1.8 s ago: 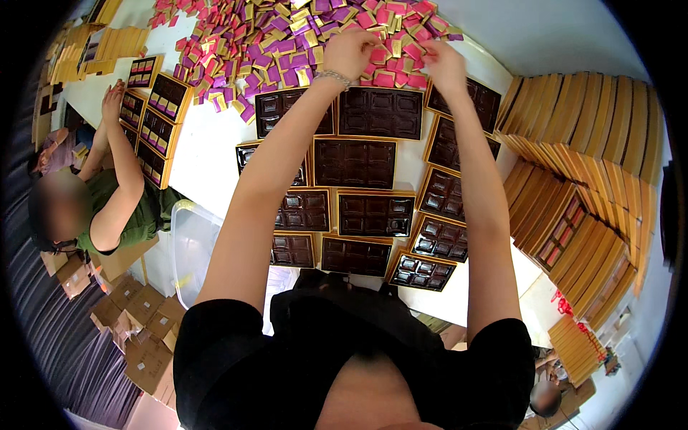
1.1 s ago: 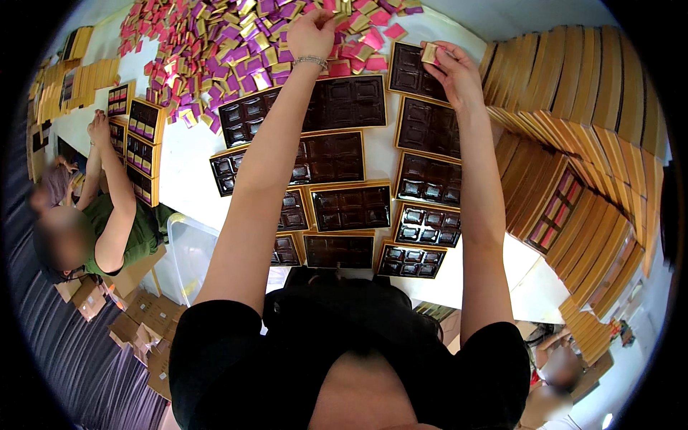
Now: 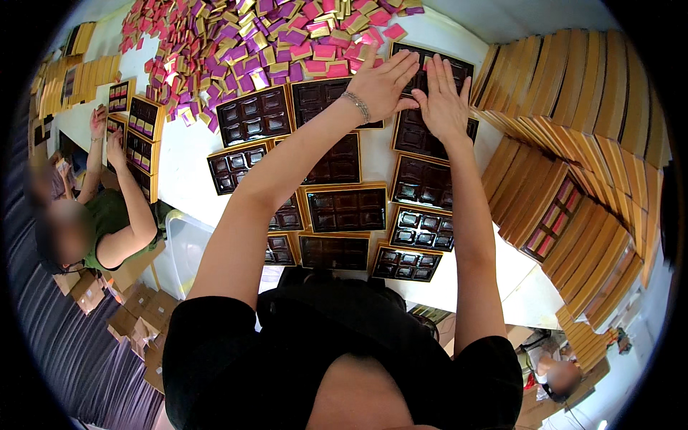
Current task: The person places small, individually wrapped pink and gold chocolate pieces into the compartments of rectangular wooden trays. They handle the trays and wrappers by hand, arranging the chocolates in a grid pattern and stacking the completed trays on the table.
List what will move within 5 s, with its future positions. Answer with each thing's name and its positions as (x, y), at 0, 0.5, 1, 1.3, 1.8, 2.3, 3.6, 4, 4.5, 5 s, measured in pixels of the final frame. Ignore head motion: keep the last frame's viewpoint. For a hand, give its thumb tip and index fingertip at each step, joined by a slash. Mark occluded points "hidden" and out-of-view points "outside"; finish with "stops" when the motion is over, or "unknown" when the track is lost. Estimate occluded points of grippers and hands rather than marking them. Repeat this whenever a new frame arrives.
pink and gold wrapped chocolate: hidden hidden (364, 67) (363, 86) (372, 91) hidden (362, 95) stops
pink and gold wrapped chocolate: hidden hidden hidden hidden hidden hidden hidden hidden (332, 38) (454, 65)
left hand: (414, 101)/(416, 64) (371, 58)/(353, 40) (373, 67)/(360, 60) (371, 98)/(358, 70) (388, 127)/(373, 87) (384, 130)/(378, 94) (311, 94)/(303, 83) (322, 116)/(321, 93) (300, 66)/(285, 61) (301, 68)/(292, 57)
right hand: (416, 87)/(431, 61) (421, 88)/(436, 58) (417, 90)/(434, 60) (414, 89)/(432, 60) (418, 83)/(430, 64) (334, 40)/(332, 28) (332, 121)/(336, 89) (334, 117)/(339, 93) (336, 40)/(336, 27) (462, 68)/(449, 58)

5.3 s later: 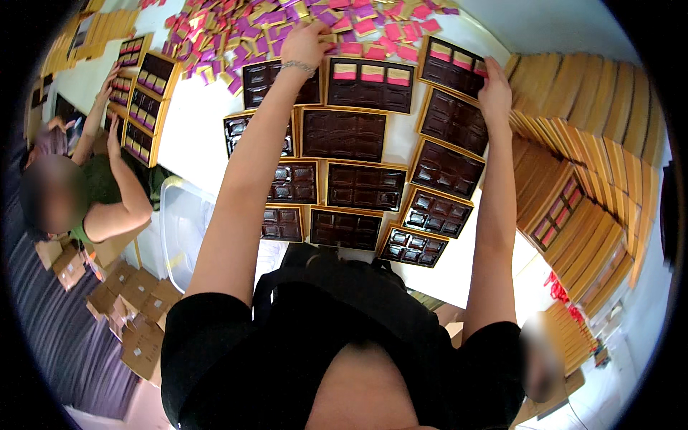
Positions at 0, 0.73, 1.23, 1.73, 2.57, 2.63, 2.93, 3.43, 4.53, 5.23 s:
pink and gold wrapped chocolate: (328, 39) (311, 70) stops
pink and gold wrapped chocolate: hidden hidden (311, 32) (261, 70) (264, 73) (265, 72) (263, 74) stops
pink and gold wrapped chocolate: hidden hidden (335, 29) (356, 42) (282, 75) stops
pink and gold wrapped chocolate: hidden hidden hidden hidden hidden hidden hidden (340, 42) (356, 120) hidden
pink and gold wrapped chocolate: hidden hidden hidden hidden hidden hidden hidden (394, 47) (386, 133) (346, 130)
left hand: (332, 42)/(326, 32) (310, 72)/(317, 62) (321, 32)/(318, 21) (269, 61)/(265, 58) (274, 59)/(257, 57) (276, 59)/(258, 57) (276, 62)/(258, 59) (339, 41)/(333, 30) (351, 127)/(360, 113) (325, 123)/(325, 121)
right hand: (485, 79)/(483, 59) (357, 35)/(352, 21) (340, 28)/(338, 24) (361, 40)/(365, 33) (310, 74)/(305, 70) (306, 74)/(297, 68) (291, 93)/(289, 72) (390, 51)/(391, 36) (382, 126)/(387, 127) (354, 134)/(349, 124)

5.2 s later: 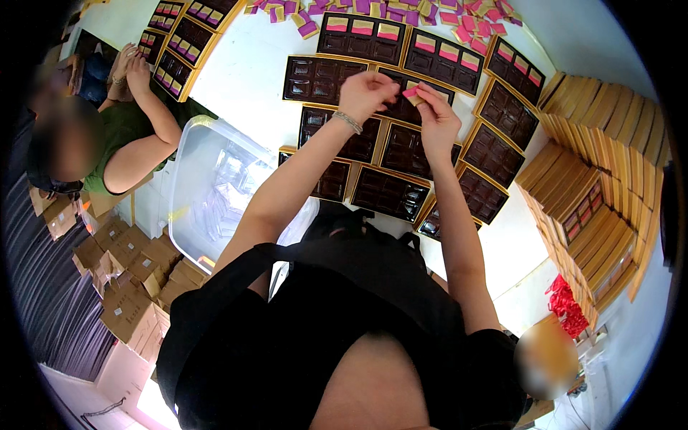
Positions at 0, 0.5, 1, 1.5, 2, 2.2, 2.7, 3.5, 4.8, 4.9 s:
pink and gold wrapped chocolate: (413, 96) (396, 88) (387, 84) stops
pink and gold wrapped chocolate: hidden hidden hidden hidden hidden (435, 9) (323, 63) hidden (326, 73) (326, 73)
pink and gold wrapped chocolate: hidden hidden hidden hidden hidden (449, 5) (371, 67) (348, 75) stops
left hand: (392, 84)/(390, 84) (358, 59)/(357, 60) (413, 11)/(410, 4) (448, 33)/(445, 9) (428, 17)/(438, 5) (425, 11)/outside (318, 59)/(320, 48) (336, 103)/(332, 70) (300, 70)/(289, 64) (301, 66)/(287, 67)
right hand: (418, 101)/(417, 90) (398, 81)/(383, 77) (376, 115)/(385, 93) (463, 38)/(468, 25) (443, 18)/(445, 6) (445, 16)/(447, 12) (379, 60)/(376, 55) (347, 103)/(352, 73) (335, 109)/(340, 77) (333, 111)/(341, 78)

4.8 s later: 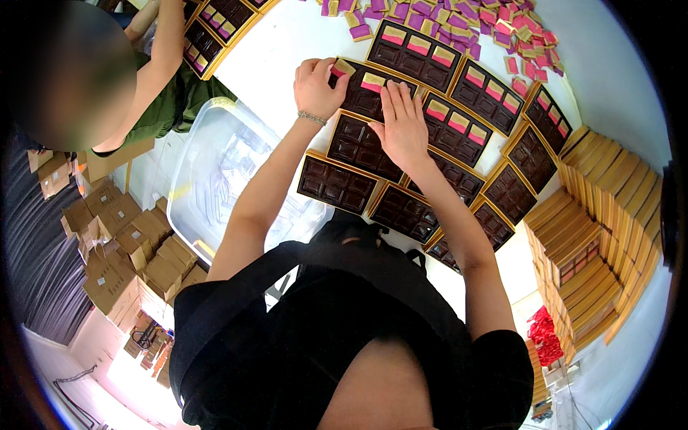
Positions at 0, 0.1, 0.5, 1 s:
left hand: (344, 72)/(332, 63) (344, 68)/(328, 65) (340, 67)/(328, 59) (494, 63)/(510, 61)
right hand: (372, 121)/(385, 90) (370, 123)/(385, 91) (391, 106)/(402, 83) (516, 66)/(521, 64)

